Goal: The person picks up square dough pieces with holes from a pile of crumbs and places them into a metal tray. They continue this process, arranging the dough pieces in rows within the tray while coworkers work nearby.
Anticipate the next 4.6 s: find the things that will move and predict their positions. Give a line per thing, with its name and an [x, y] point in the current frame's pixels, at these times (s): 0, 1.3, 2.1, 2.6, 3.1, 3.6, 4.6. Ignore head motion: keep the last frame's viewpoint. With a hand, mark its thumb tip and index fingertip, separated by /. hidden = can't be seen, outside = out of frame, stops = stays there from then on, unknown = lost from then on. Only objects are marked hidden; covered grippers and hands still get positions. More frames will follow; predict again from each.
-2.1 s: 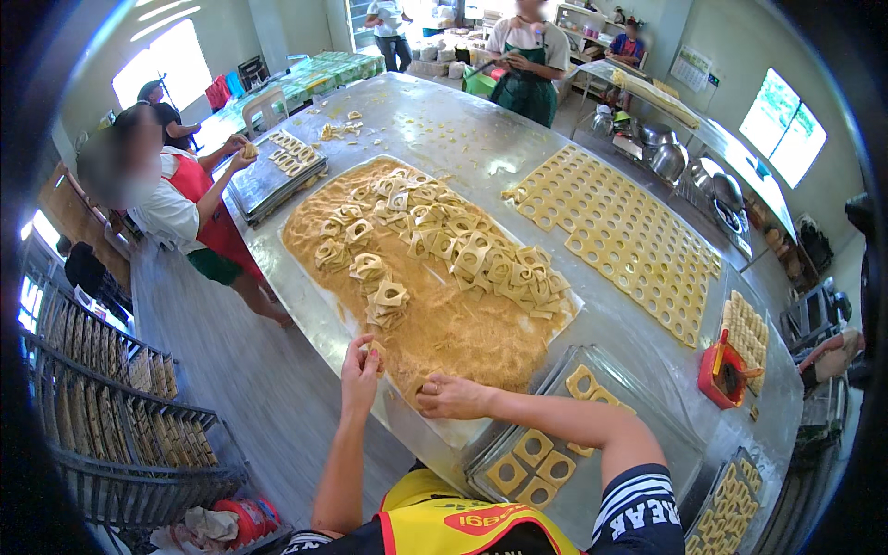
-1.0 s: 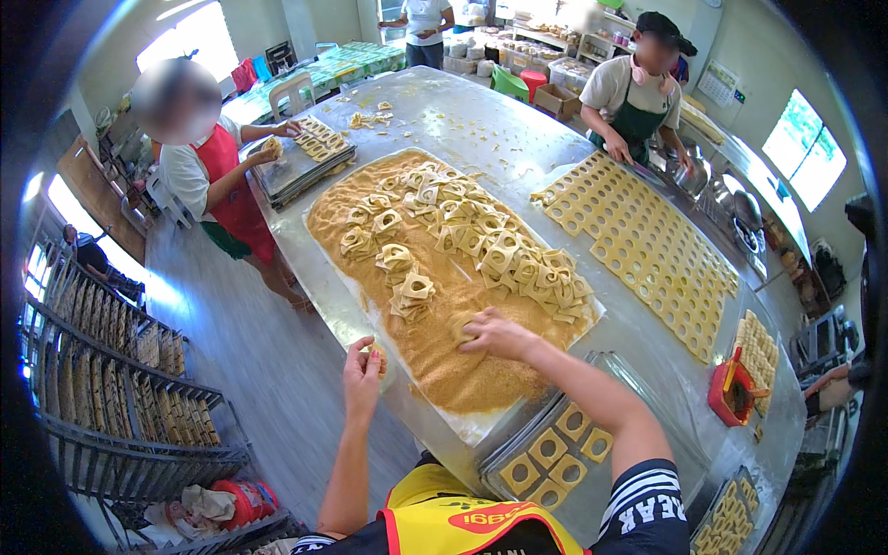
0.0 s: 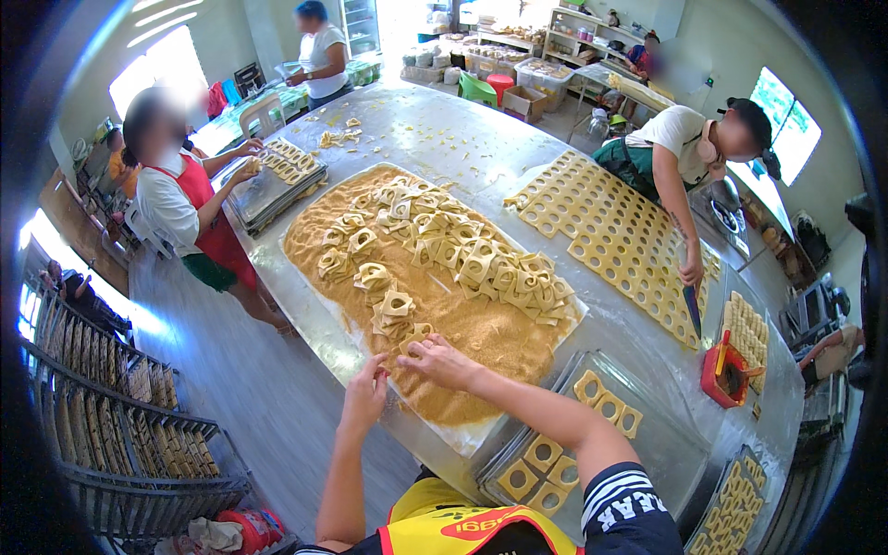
square dough piece with hole: hidden hidden hidden hidden hidden [523, 287] [475, 340]
left hand: [383, 374]/[385, 357] [396, 337]/[390, 332] [470, 342]/[468, 334] [485, 346]/[483, 325] [475, 378]/[476, 358] [445, 405]/[447, 388] [467, 370]/[469, 357]
right hand: [424, 368]/[398, 357] [429, 332]/[426, 319] [509, 344]/[513, 335] [539, 325]/[537, 314] [538, 307]/[547, 276] [527, 298]/[530, 272] [495, 342]/[487, 331]

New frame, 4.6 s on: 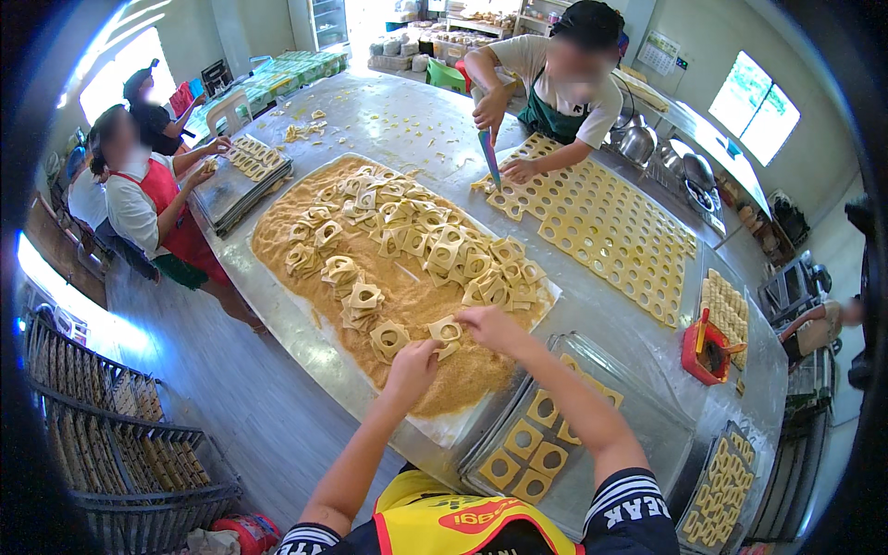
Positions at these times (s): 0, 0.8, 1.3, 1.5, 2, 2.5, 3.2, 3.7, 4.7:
square dough piece with hole: [445, 330] [437, 326] [437, 322] [423, 307] hidden hidden hidden hidden hidden
square dough piece with hole: hidden hidden hidden hidden hidden [509, 262] [458, 321] [466, 332] [452, 327]
left hand: [439, 361]/[441, 348] [387, 336]/[389, 323] [381, 370]/[384, 361] [364, 377]/[367, 368] [357, 383]/[359, 375] [369, 382]/[372, 374] [437, 325]/[434, 316] [444, 312]/[449, 299] [421, 353]/[420, 347]
right hand: [466, 331]/[457, 320] [444, 307]/[439, 301] [445, 313]/[448, 303] [416, 308]/[416, 297] [464, 288]/[473, 277] [504, 265]/[506, 258] [468, 314]/[469, 304] [470, 314]/[469, 298] [460, 329]/[455, 324]

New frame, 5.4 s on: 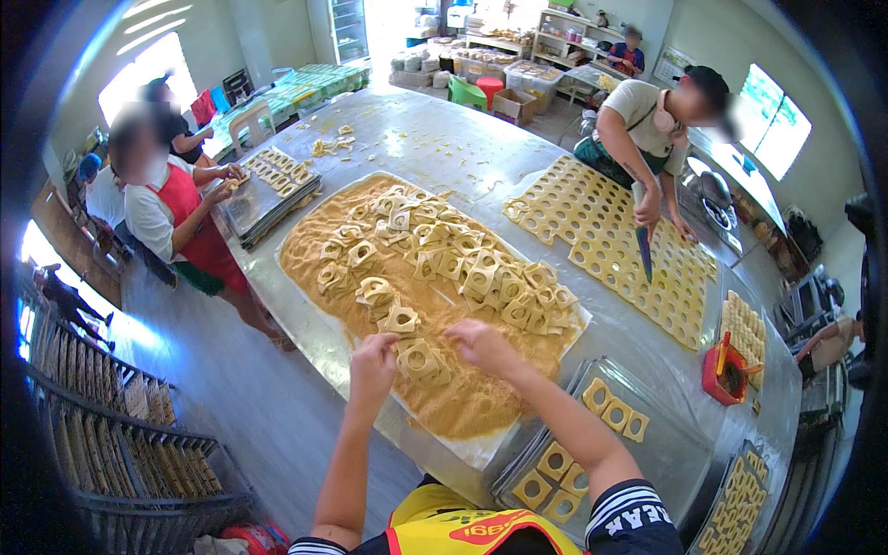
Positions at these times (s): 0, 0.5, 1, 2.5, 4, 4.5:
left hand: [389, 348]/[397, 338] [507, 296]/[512, 292] [529, 328]/[536, 322] [468, 363]/[466, 362] [453, 330]/[459, 309] [411, 330]/[415, 315]
right hand: [461, 344]/[449, 335] [518, 317]/[526, 305] [555, 327]/[560, 326] [504, 351]/[503, 330] [498, 339]/[500, 325] [447, 342]/[431, 322]

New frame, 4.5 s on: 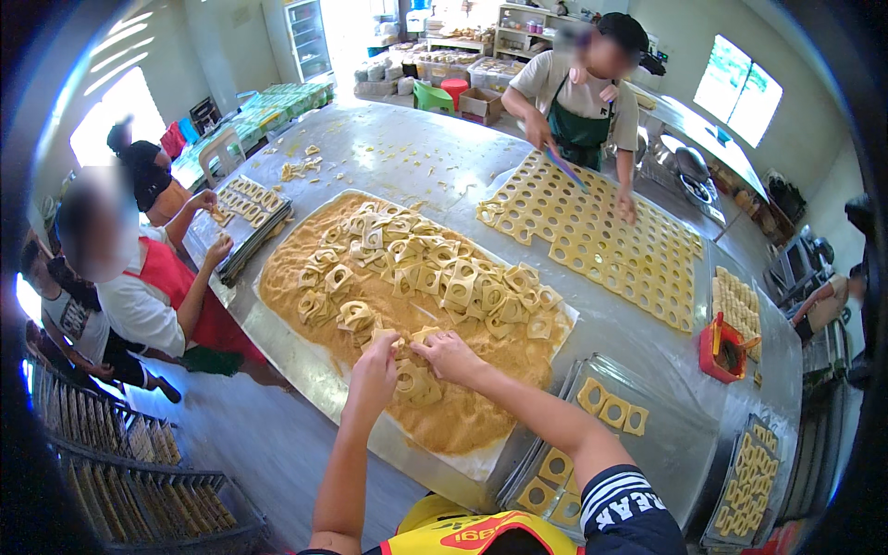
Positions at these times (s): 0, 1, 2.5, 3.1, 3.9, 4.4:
left hand: [391, 354]/[394, 338] [519, 295]/[522, 291] [511, 365]/[514, 358] [489, 388]/[482, 378] [418, 353]/[420, 347] [491, 313]/[489, 304]
right hand: [431, 358]/[413, 341] [524, 328]/[529, 320] [552, 358]/[553, 349] [496, 358]/[495, 351] [423, 358]/[414, 349] [512, 285]/[511, 270]

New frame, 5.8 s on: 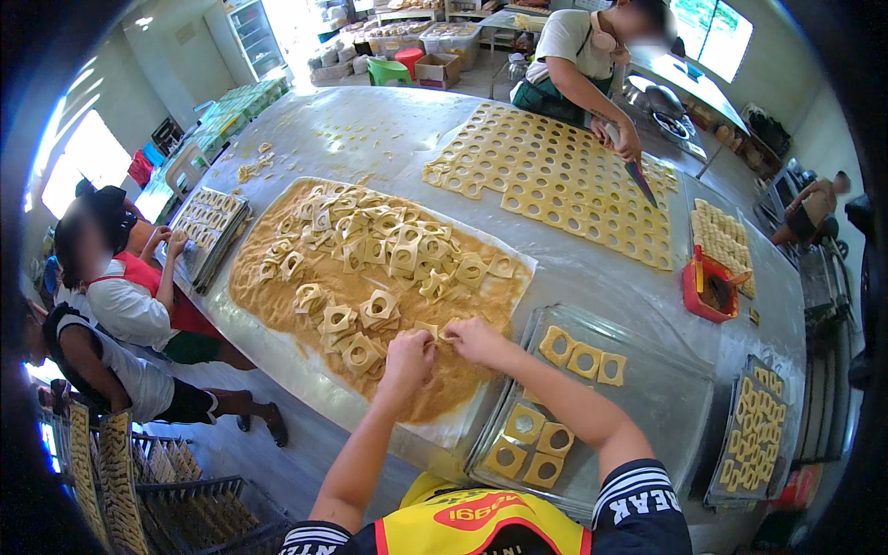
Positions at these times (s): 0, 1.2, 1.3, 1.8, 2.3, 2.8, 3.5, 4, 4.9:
square dough piece with hole: [431, 333] [423, 335] [423, 335] [422, 338] [387, 283] hidden hidden hidden hidden
square dough piece with hole: hidden hidden hidden hidden hidden hidden [432, 310] [463, 340] [470, 319]
left hand: [434, 351]/[430, 335] [448, 384]/[446, 374] [446, 384]/[443, 374] [378, 305]/[375, 290] [356, 329]/[359, 319] [408, 308]/[407, 299] [414, 311]/[418, 297] [428, 352]/[426, 340] [435, 309]/[440, 284]
right hand: [456, 345]/[450, 336] [457, 339]/[452, 331] [460, 331]/[455, 323] [429, 350]/[423, 332] [387, 294]/[385, 281] [446, 277]/[440, 271] [466, 302]/[458, 290] [483, 324]/[473, 314] [475, 320]/[471, 302]

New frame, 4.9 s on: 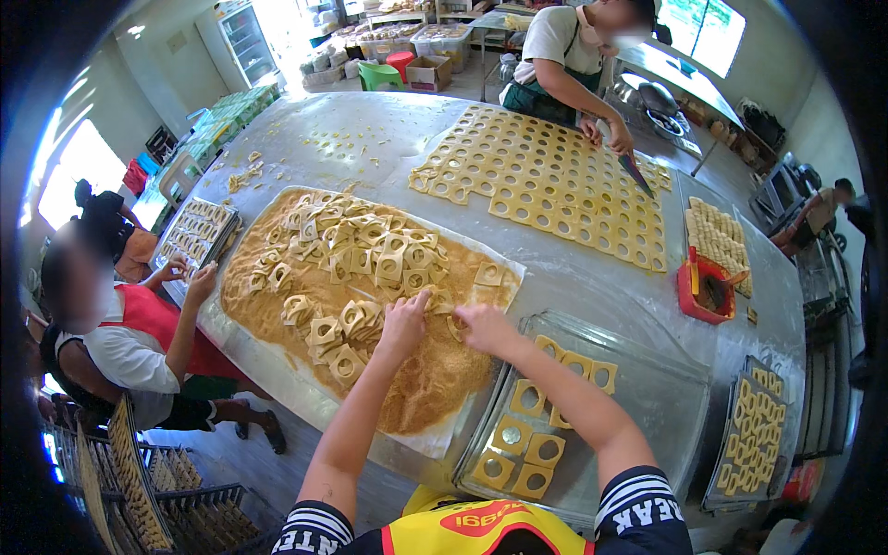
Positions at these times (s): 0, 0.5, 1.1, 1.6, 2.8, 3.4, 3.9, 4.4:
bunch of square dough pieces: hidden hidden hidden hidden [421, 336] [428, 332] [431, 317] [579, 431]
bunch of square dough pieces: hidden hidden hidden hidden [446, 324] [451, 328] [593, 345] [625, 398]
left hand: [422, 319]/[426, 293] [401, 325]/[391, 302] [394, 306]/[392, 297] [434, 315]/[437, 294] [413, 347]/[427, 310] [426, 345]/[430, 314] [439, 331]/[438, 303] [583, 444]/[592, 417]
right hand: [462, 329]/[457, 311] [456, 295]/[457, 279] [447, 310]/[446, 296] [491, 263]/[486, 243] [447, 331]/[445, 310] [448, 348]/[437, 330] [586, 358]/[584, 332] [618, 405]/[619, 385]

